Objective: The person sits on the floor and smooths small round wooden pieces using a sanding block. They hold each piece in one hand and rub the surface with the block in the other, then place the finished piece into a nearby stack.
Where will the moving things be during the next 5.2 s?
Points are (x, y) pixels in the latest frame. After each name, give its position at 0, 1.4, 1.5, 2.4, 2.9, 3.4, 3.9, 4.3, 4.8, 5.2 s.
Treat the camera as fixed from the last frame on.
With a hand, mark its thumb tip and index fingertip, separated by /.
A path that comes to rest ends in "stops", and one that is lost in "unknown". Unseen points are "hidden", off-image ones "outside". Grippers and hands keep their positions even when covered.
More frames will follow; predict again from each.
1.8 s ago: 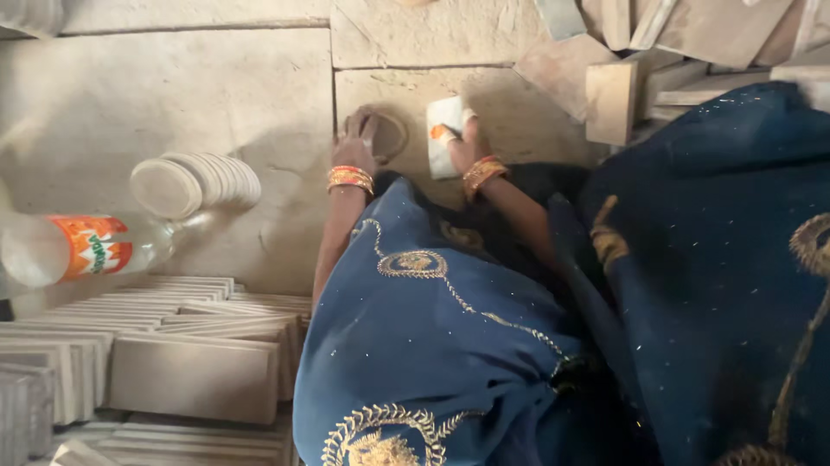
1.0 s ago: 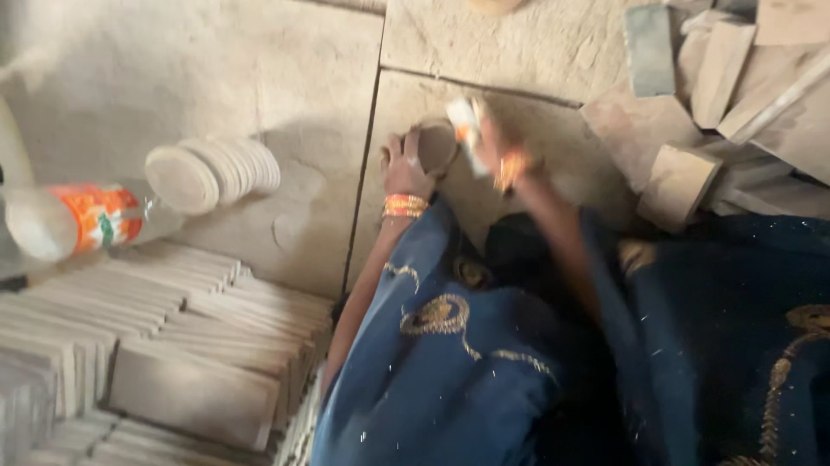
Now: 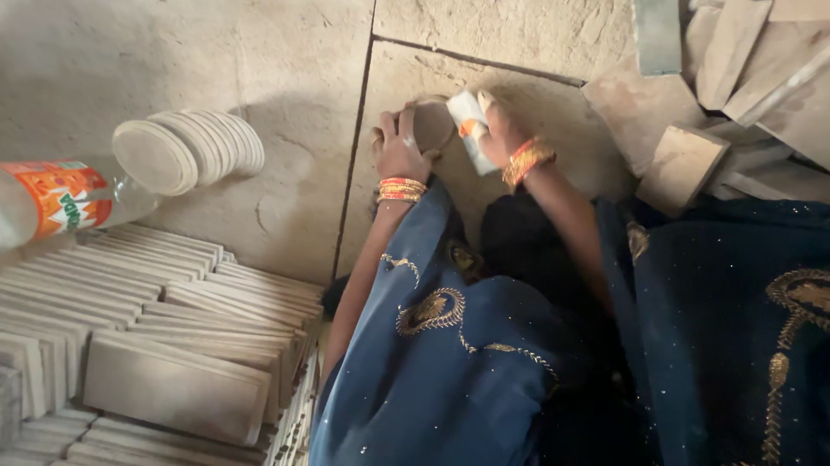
round beige disc: (431, 124) (424, 123) (418, 110) (416, 114) (417, 113) (418, 112) (414, 109) (425, 119) stops
folded white-grey sandpaper pad: (472, 129) (484, 133) (487, 129) (464, 133) (463, 130) (470, 125) (455, 111) (467, 141) (445, 86) (469, 139)
left hand: (437, 156)/(410, 104) (407, 140)/(419, 90) (396, 126)/(409, 78) (427, 146)/(388, 85) (428, 145)/(388, 86) (428, 144)/(389, 83) (427, 141)/(388, 81) (436, 157)/(405, 86) (437, 157)/(411, 95) (434, 156)/(402, 80)
right hand: (470, 116)/(475, 84) (478, 130)/(492, 114) (480, 126)/(486, 118) (455, 141)/(464, 131) (458, 139)/(469, 120) (464, 127)/(467, 122) (453, 105)/(464, 87) (461, 148)/(471, 144) (442, 78)/(452, 66) (463, 144)/(471, 130)

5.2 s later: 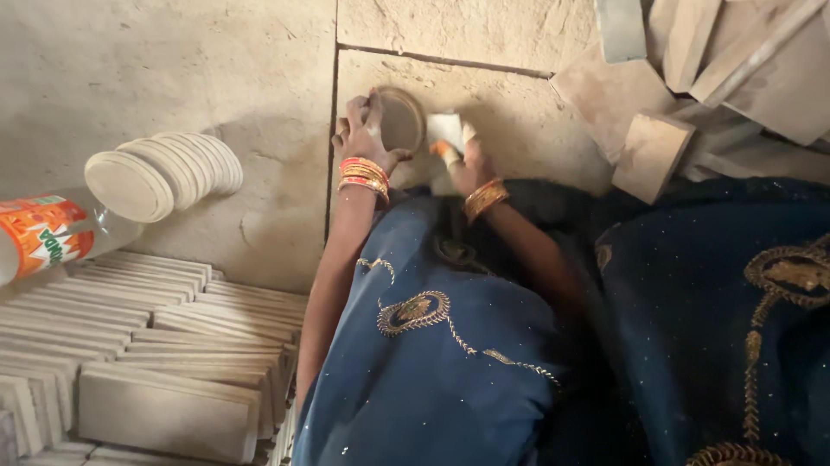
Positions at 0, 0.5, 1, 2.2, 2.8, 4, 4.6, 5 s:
round beige disc: (396, 120) (400, 121) (399, 122) (406, 129) (402, 125) (409, 127) (411, 115) (412, 111)
folded white-grey sandpaper pad: (445, 138) (430, 125) (437, 135) (439, 122) (441, 144) (433, 95) (439, 100) (438, 85)
left hand: (411, 159)/(372, 86) (416, 161)/(378, 92) (415, 160)/(378, 90) (417, 170)/(387, 109) (412, 165)/(383, 103) (413, 161)/(388, 100) (413, 150)/(390, 94) (420, 146)/(392, 87)
right hand: (439, 145)/(446, 130) (444, 142)/(442, 140) (443, 147)/(448, 134) (436, 112)/(445, 80) (439, 145)/(455, 120) (442, 93)/(444, 84) (457, 98)/(466, 92) (437, 75)/(443, 63)

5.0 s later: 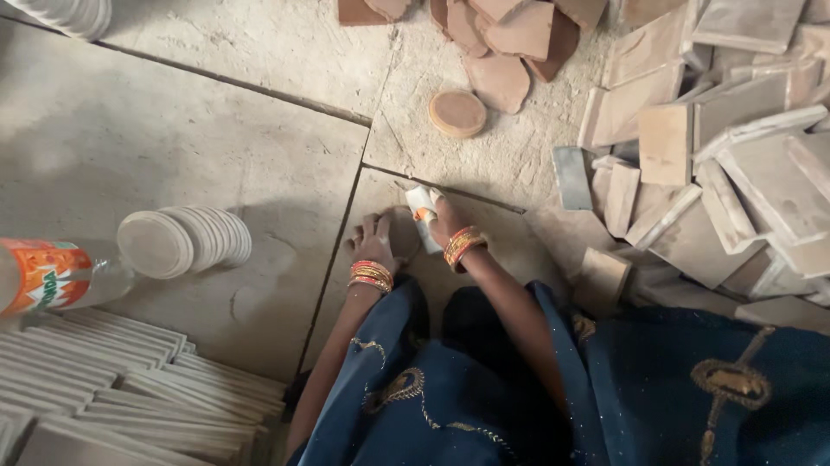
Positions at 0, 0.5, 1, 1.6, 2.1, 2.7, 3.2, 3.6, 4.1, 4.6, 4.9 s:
round beige disc: (401, 233) (400, 232) (397, 233) (392, 240) (392, 242) (391, 241) (397, 248) stops
folded white-grey sandpaper pad: (424, 216) (429, 220) (432, 234) (425, 234) (425, 238) (423, 240) (432, 244) (432, 262) (423, 236) (439, 260) (426, 236)
left hand: (403, 262)/(387, 212) (404, 264)/(388, 212) (400, 265)/(387, 213) (402, 267)/(377, 219) (395, 269)/(381, 218) (396, 269)/(374, 223) (378, 263)/(393, 225) (395, 274)/(379, 227) (396, 273)/(382, 227) stops
right hand: (425, 209)/(430, 201) (420, 209)/(429, 192) (426, 232)/(426, 216) (419, 235)/(430, 215) (420, 239)/(439, 218) (420, 231)/(429, 206) (423, 237)/(436, 220) (433, 258)/(434, 241) (420, 230)/(427, 219) (437, 255)/(444, 237) (417, 227)/(417, 207)

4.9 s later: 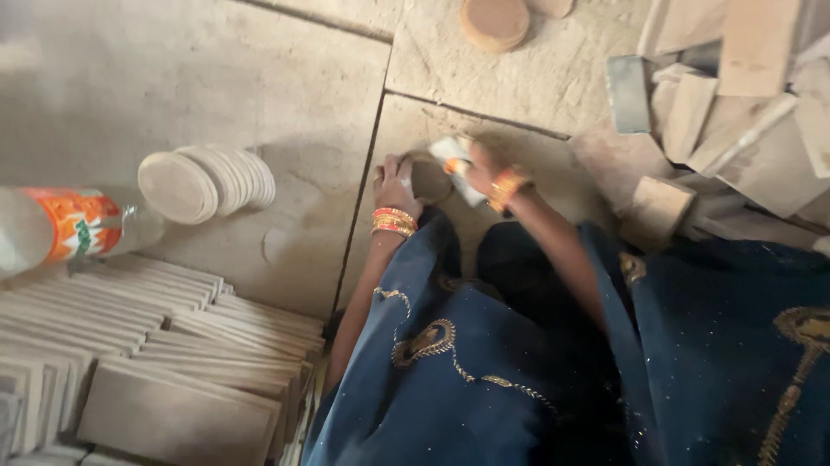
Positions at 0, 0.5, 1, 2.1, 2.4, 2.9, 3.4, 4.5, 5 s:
round beige disc: (428, 179) (431, 175) (578, 25) (588, 91) (582, 88) (578, 106) (590, 104) (646, 109) (619, 104)
folded white-grey sandpaper pad: (458, 167) (468, 187) (657, 27) (640, 87) (654, 104) (627, 96) (641, 85) (668, 78) (672, 71)
left hand: (426, 201)/(412, 156) (430, 174)/(436, 141) (589, 57)/(570, 10) (620, 103)/(661, 50) (612, 105)/(639, 61) (609, 122)/(628, 60) (633, 108)/(618, 92) (685, 129)/(662, 85) (634, 117)/(635, 73)
right hand: (448, 157)/(447, 135) (464, 192)/(476, 168) (631, 72)/(639, 39) (637, 142)/(638, 101) (643, 147)/(636, 115) (609, 148)/(610, 118) (638, 142)/(638, 116) (677, 105)/(688, 63) (669, 121)/(680, 80)

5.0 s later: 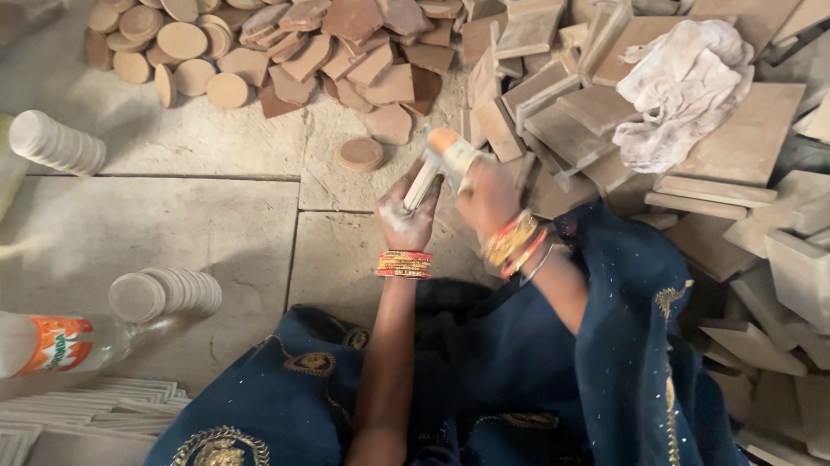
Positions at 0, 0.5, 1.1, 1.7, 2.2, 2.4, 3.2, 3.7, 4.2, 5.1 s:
round beige disc: (421, 183) (433, 187) (422, 192) (417, 172) (438, 179) (422, 164) (420, 187) (433, 179) (381, 238) (391, 225)
folded white-grey sandpaper pad: (449, 158) (455, 154) (442, 173) (439, 188) (451, 144) (443, 189) (436, 165) (448, 158) (388, 215) (397, 211)
left hand: (434, 187)/(421, 163) (444, 187)/(430, 168) (447, 205)/(443, 192) (443, 191)/(437, 158) (441, 199)/(432, 167) (436, 189)/(429, 161) (433, 182)/(424, 166) (441, 184)/(435, 164) (393, 231)/(382, 216) (406, 221)/(396, 215)
right hand: (463, 186)/(457, 162) (472, 177)/(464, 159) (464, 196)/(425, 172) (444, 217)/(429, 199) (467, 178)/(462, 165) (447, 211)/(426, 193) (451, 193)/(432, 157) (464, 181)/(438, 140) (391, 214)/(364, 196) (409, 220)/(401, 213)

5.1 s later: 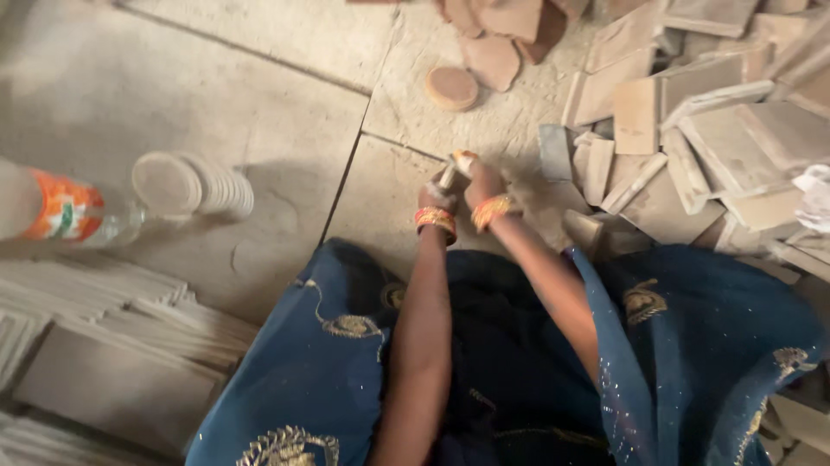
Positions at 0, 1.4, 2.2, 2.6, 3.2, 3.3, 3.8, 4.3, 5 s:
round beige disc: (446, 177) (466, 161) (464, 143) (492, 164) (454, 125) (454, 119) (528, 141) (500, 127) (521, 138)
folded white-grey sandpaper pad: (460, 164) (490, 138) (517, 151) (526, 130) (497, 168) (526, 160) (590, 104) (545, 151) (550, 116)
left hand: (465, 178)/(454, 167) (460, 128)/(454, 125) (454, 106)/(471, 116) (486, 124)/(506, 129) (431, 111)/(473, 101) (422, 103)/(453, 87) (536, 168)/(524, 132) (528, 154)/(510, 89) (515, 160)/(522, 100)
right hand: (472, 180)/(462, 168) (493, 150)/(481, 122) (516, 185)/(504, 150) (539, 159)/(528, 132) (514, 197)/(508, 184) (521, 179)/(519, 155) (577, 125)/(588, 94) (541, 187)/(527, 143) (561, 154)/(549, 119)

